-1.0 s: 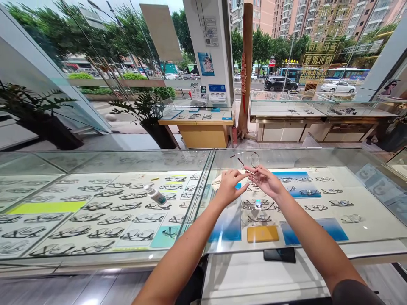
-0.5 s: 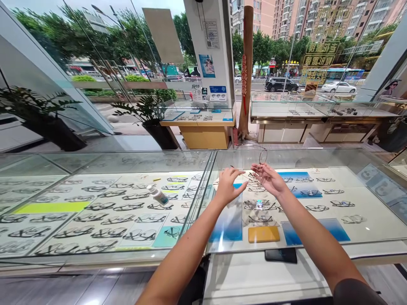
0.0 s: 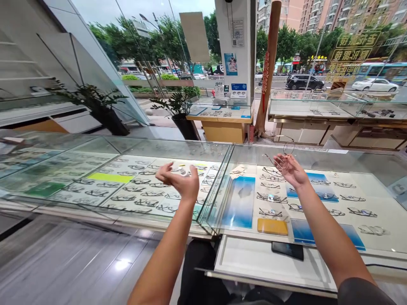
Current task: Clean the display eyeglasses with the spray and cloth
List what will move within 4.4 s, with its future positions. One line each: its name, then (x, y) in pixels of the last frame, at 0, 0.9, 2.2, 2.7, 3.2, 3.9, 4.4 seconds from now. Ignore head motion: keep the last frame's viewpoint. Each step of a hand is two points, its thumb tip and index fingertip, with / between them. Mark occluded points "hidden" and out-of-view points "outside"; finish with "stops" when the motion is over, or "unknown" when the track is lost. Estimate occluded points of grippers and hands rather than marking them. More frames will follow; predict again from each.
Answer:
red thin-framed eyeglasses: (284, 152) (279, 163) (263, 162) (270, 160) (274, 159) stops
small white spray bottle: (208, 172) (253, 162) (253, 167) (261, 173) (234, 166) (207, 158) (209, 158)
left hand: (197, 165)/(182, 160) (246, 148)/(252, 166) (258, 162)/(251, 172) (268, 175)/(258, 177) unknown
right hand: (285, 157)/(285, 158) (280, 158)/(282, 161) (262, 172)/(265, 175) (268, 165)/(270, 169) (272, 162)/(274, 166) stops

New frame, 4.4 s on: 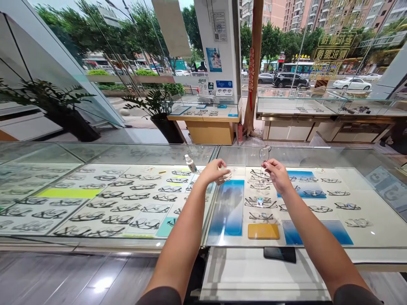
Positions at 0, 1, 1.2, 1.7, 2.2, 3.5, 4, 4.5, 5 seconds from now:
red thin-framed eyeglasses: (265, 158) (264, 158) (263, 157) (265, 159) (262, 159) (259, 161) (258, 163) (263, 160) (255, 176)
beige cleaning cloth: (222, 176) (241, 166) (255, 165) (264, 167) (260, 171) (260, 175) (254, 174) (256, 169) (253, 166)
left hand: (227, 167)/(224, 166) (234, 155)/(229, 165) (246, 161)/(239, 168) (260, 174)/(257, 178) (262, 174)/(260, 176) (263, 176)/(265, 175) (257, 168)/(257, 174) (250, 162)/(250, 173) (248, 161)/(249, 169)
right hand: (264, 162)/(266, 165) (264, 161)/(264, 164) (264, 160)/(261, 163) (263, 162)/(263, 162) (261, 164)/(260, 165) (260, 166)/(259, 166) (257, 168)/(257, 169) (262, 163)/(261, 166) (252, 174)/(254, 178)

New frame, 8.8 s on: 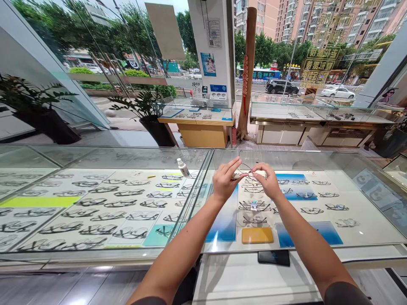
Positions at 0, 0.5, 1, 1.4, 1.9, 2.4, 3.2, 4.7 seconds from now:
red thin-framed eyeglasses: (248, 170) (254, 145) (253, 134) (252, 138) (255, 136) (254, 135) (253, 132) (250, 128)
beige cleaning cloth: (222, 163) (217, 155) (213, 149) (213, 152) (215, 151) (211, 151) (212, 149) (211, 146)
left hand: (247, 174)/(241, 162) (234, 150)/(220, 138) (241, 142)/(219, 127) (244, 145)/(222, 131) (243, 145)/(227, 129) (240, 144)/(224, 123) (240, 143)/(220, 128) (239, 138)/(218, 123)
right hand: (254, 172)/(254, 173) (283, 122)/(284, 127) (262, 155)/(276, 121) (269, 152)/(280, 128) (274, 144)/(280, 129) (273, 148)/(281, 132) (280, 144)/(280, 124) (277, 139)/(277, 122)

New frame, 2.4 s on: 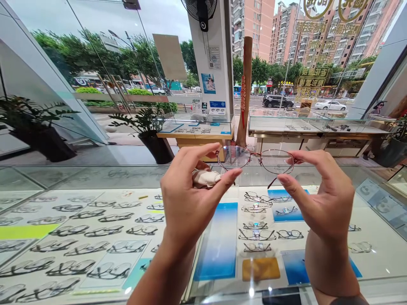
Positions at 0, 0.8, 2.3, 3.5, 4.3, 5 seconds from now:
red thin-framed eyeglasses: (256, 158) (255, 155) (251, 150) (249, 146) (256, 153) (255, 154)
beige cleaning cloth: (207, 179) (207, 176) (206, 172) (208, 165) (208, 169) (216, 165)
left hand: (240, 168)/(222, 146) (239, 166)/(217, 151) (238, 161)/(215, 146) (237, 153)/(218, 143) (239, 161)/(216, 141) (241, 160)/(223, 141)
right hand: (277, 173)/(285, 155) (285, 168)/(284, 146) (281, 162)/(280, 143) (281, 163)/(284, 143) (297, 156)/(291, 149) (294, 159)/(291, 156)

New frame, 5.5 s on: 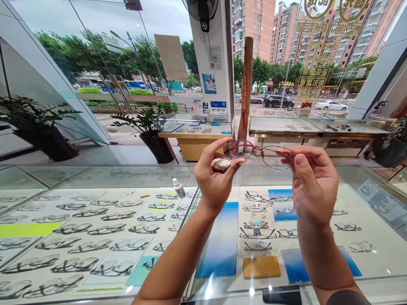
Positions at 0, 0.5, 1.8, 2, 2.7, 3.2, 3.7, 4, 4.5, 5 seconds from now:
red thin-framed eyeglasses: (258, 152) (259, 153) (257, 153) (257, 153) (262, 193) (259, 187) (252, 184) (251, 211) (251, 218) (254, 221)
beige cleaning cloth: (221, 164) (219, 167) (220, 166) (220, 166) (232, 193) (235, 198) (224, 178) (226, 188) (233, 193) hidden
left hand: (246, 158)/(229, 140) (249, 161)/(227, 142) (239, 156)/(226, 138) (239, 155)/(225, 139) (248, 170)/(257, 167) (253, 170)/(257, 176) (235, 173)/(229, 173) (232, 184)/(228, 184) (240, 193)/(237, 193) (242, 208)/(241, 208)
right hand: (296, 155)/(293, 152) (295, 152)/(292, 151) (290, 152)/(285, 154) (290, 152)/(286, 155) (260, 188)/(250, 170) (257, 184)/(251, 180) (254, 184)/(257, 186) (257, 210)/(259, 211) (257, 221)/(259, 223) (259, 217)/(260, 224)

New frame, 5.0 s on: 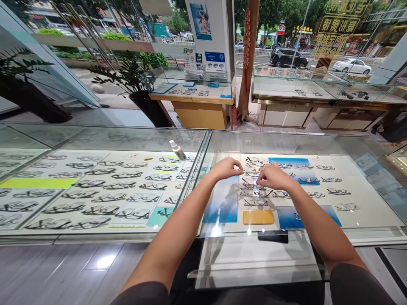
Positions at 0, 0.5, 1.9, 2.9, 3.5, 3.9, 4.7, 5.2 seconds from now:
thin metal eyeglasses with tag: hidden (254, 173) (256, 157) (257, 159) (257, 147) (251, 151) (270, 150) (270, 148)
left hand: (243, 172)/(241, 172) (242, 171)/(242, 171) (254, 161)/(251, 162) (258, 163)/(254, 169) (251, 154)/(249, 159) (247, 151)/(246, 155) (241, 149)/(235, 155) (230, 151)/(224, 156)
right hand: (259, 181)/(259, 187) (260, 181)/(260, 186) (256, 158)/(260, 166) (260, 155)/(273, 149) (270, 160)/(271, 155) (263, 159)/(265, 153) (256, 159)/(253, 161) (258, 158)/(255, 162)

